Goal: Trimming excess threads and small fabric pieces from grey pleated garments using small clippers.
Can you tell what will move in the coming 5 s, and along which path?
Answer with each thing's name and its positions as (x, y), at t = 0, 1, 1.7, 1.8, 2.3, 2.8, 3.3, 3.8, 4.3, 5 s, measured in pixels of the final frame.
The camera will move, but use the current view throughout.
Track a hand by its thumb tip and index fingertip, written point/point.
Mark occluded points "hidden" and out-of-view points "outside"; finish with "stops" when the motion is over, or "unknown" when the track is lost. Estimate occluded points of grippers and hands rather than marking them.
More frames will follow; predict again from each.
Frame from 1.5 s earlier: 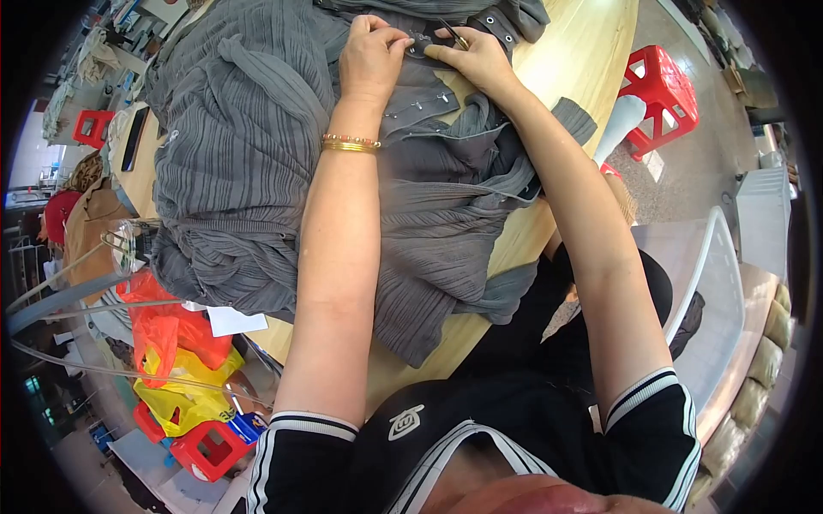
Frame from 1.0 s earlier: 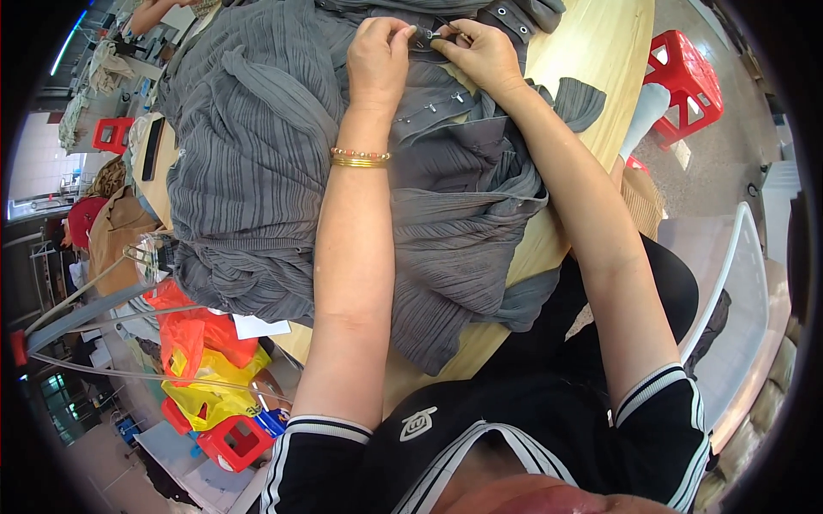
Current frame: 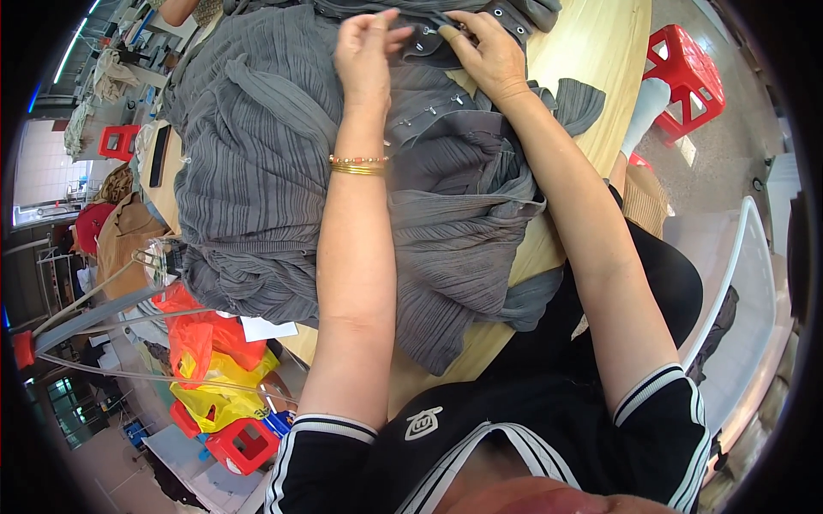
small thread clippers: (457, 28) (543, 146) (535, 198) (533, 202) (543, 193) (592, 173) (579, 230) (578, 203) (575, 175) hidden
grey pleated garment: (463, 26) (433, 1) outside outside outside hidden hidden hidden hidden hidden
grey pleated garment: (460, 212) (477, 224) (502, 233) (505, 227) (502, 231) (498, 238) (507, 224) (596, 301) (500, 227) (594, 353)
left hand: (379, 14)/(379, 14) (358, 47)/(316, 31) outside outside outside (411, 227)/(400, 187) (501, 198)/(500, 155) (526, 249)/(539, 215) (487, 141)/(487, 128) (704, 243)/(714, 196)
right hand: (444, 31)/(447, 16) (527, 151)/(524, 126) (531, 199)/(524, 169) (528, 200)/(523, 175) (538, 195)/(529, 171) (575, 186)/(565, 158) (559, 232)/(562, 219) (690, 313)/(684, 279) (556, 179)/(578, 135) (770, 240)/(760, 247)

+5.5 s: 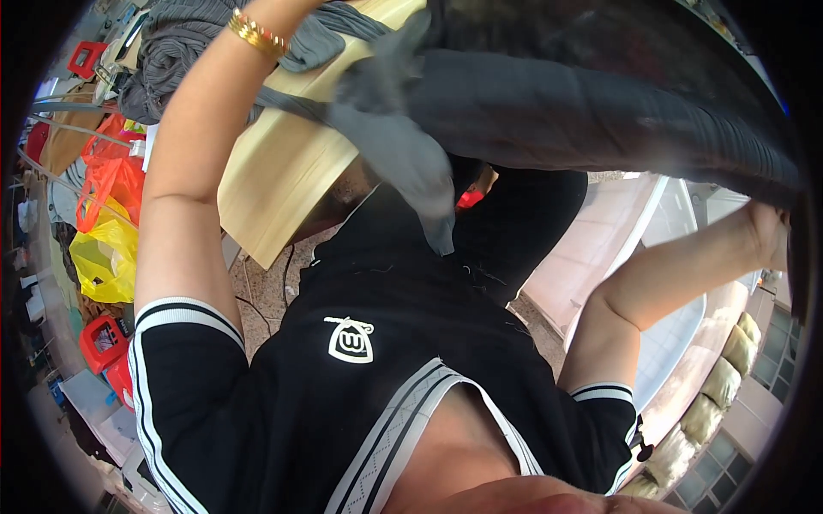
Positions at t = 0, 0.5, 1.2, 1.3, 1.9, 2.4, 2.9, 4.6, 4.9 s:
small thread clippers: hidden (721, 313) (624, 249) (618, 240) (582, 211) (585, 207) (587, 207) (583, 190) (583, 184)
grey pleated garment: (540, 103) (557, 155) (526, 166) (526, 166) (535, 159) (536, 161) (536, 160) (535, 160) (541, 163)

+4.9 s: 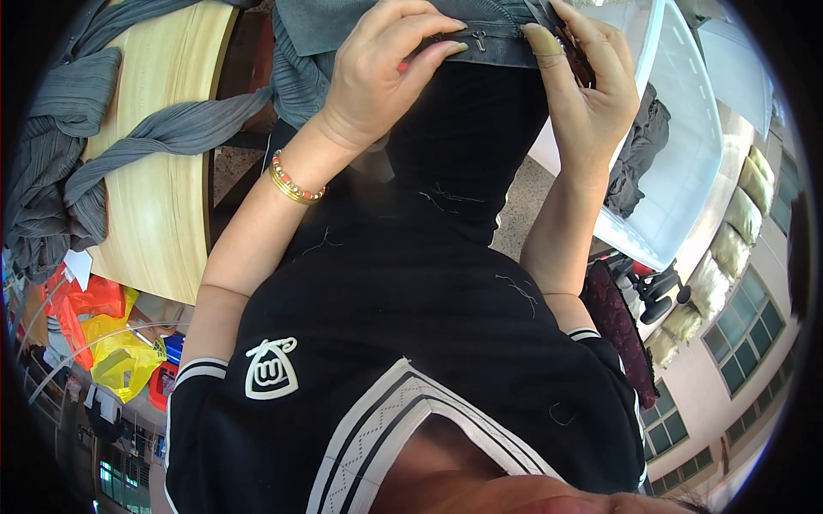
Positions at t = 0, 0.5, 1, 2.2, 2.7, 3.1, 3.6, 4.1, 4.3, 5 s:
small thread clippers: (561, 39) (557, 34) (555, 36) (489, 49) (492, 48) (504, 53) (489, 49) (574, 82) (564, 84) (559, 77)
grey pleated garment: (469, 21) (469, 22) (465, 28) (449, 14) (452, 8) (450, 2) outside outside outside (486, 7)
left hand: (449, 44)/(461, 20) (452, 34)/(442, 31) (437, 49)/(437, 41) (421, 37)/(421, 29) (435, 43)/(434, 36) (430, 32)/(432, 30) (441, 53)/(440, 51) (476, 51)/(492, 28) (478, 45)/(497, 29) (476, 55)/(470, 46)
right hand: (527, 31)/outside (524, 30)/outside (524, 36)/outside (493, 65)/(485, 20) (493, 62)/(488, 17) (499, 68)/(497, 20) (495, 64)/(497, 30) (548, 81)/(573, 50) (537, 87)/(563, 56) (536, 81)/(562, 44)

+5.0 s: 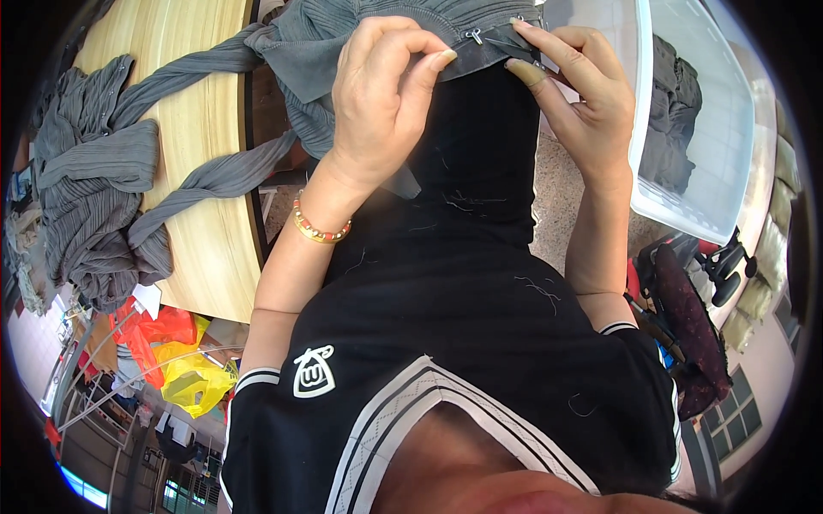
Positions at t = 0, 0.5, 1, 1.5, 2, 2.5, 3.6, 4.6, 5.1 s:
small thread clippers: (530, 55) (499, 78) (488, 61) (476, 61) (495, 71) (554, 73) (528, 58) (514, 53) (524, 75)
grey pleated garment: (431, 15) (442, 28) (447, 21) (448, 20) (455, 27) (426, 21) (431, 13) (410, 16) (416, 13)
left hand: (446, 61)/(436, 54) (425, 56)/(427, 49) (438, 34)/(438, 41) (443, 36)/(438, 36) (449, 50)/(445, 49) (476, 73)/(470, 68) (456, 57)/(455, 52) (467, 73)/(463, 68) (469, 83)/(456, 72)
right hand: (513, 66)/(516, 22) (503, 96)/(494, 50) (489, 76)/(479, 33) (481, 75)/(471, 37) (503, 83)/(490, 52) (545, 90)/(546, 52) (516, 74)/(516, 35) (504, 69)/(503, 31) (515, 87)/(515, 57)

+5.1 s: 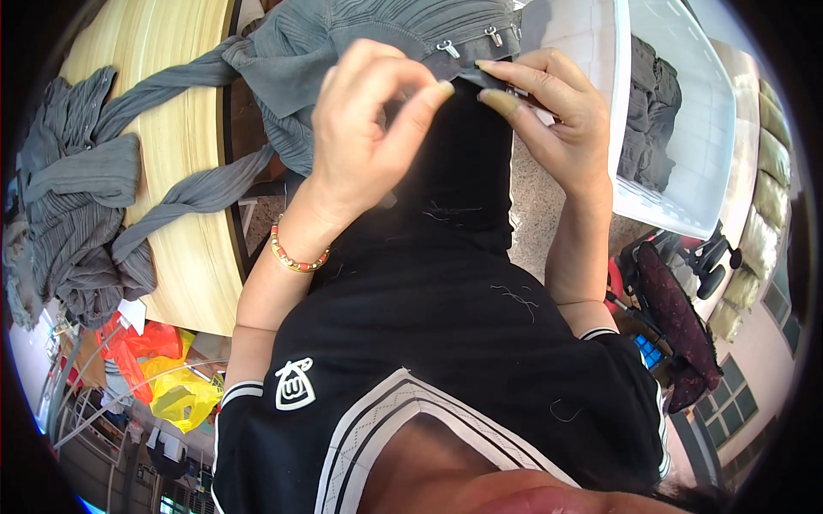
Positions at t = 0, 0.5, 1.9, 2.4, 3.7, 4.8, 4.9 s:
small thread clippers: (499, 85) (533, 71) (552, 55) (522, 67) (509, 74) (494, 78) (493, 77)
grey pleated garment: (392, 26) (432, 5) (412, 15) (388, 50) (438, 50) (429, 38) (431, 37)
left hand: (444, 95)/(431, 83) (458, 49)/(461, 30) (422, 84)/(431, 55) (339, 108)/(348, 90) (432, 79)/(429, 70) (450, 90)/(436, 83) (450, 92)/(437, 83)
right hand: (490, 97)/(490, 67) (509, 86)/(520, 46) (525, 60)/(536, 30) (501, 81)/(507, 43) (496, 88)/(496, 46) (484, 92)/(476, 48) (484, 91)/(477, 50)

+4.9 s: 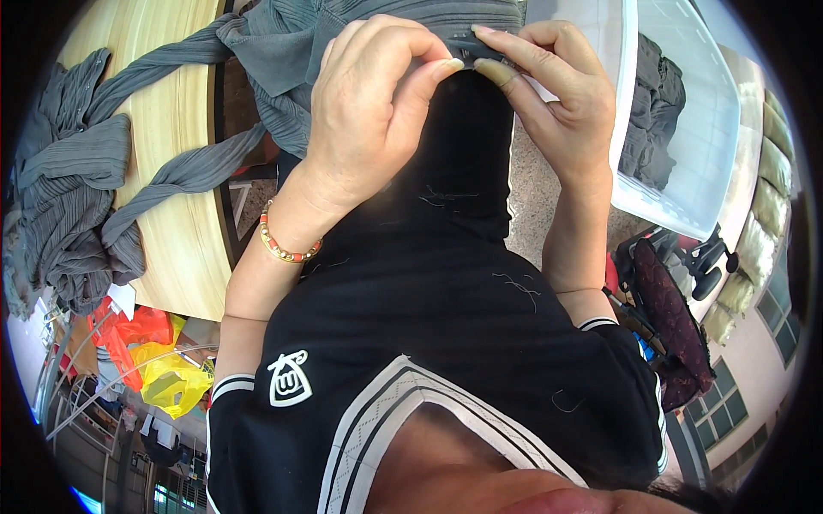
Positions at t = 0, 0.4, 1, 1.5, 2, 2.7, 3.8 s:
small thread clippers: (495, 57) (577, 43) (548, 68) (525, 76) (520, 70) (544, 61) (515, 70)
grey pleated garment: (431, 13) (447, 5) outside outside outside (400, 26) (437, 28)
left hand: (449, 69)/(436, 59) (460, 62)/(446, 45) (462, 42)/(464, 35) (467, 54)/(460, 46) (468, 77)/(461, 68) (313, 62)/(318, 53) (441, 49)/(434, 38)
right hand: (485, 71)/(479, 28) (550, 54)/(569, 16) (522, 73)/(537, 36) (497, 83)/(511, 41) (498, 76)/(509, 41) (533, 72)/(538, 40) (498, 77)/(507, 35)

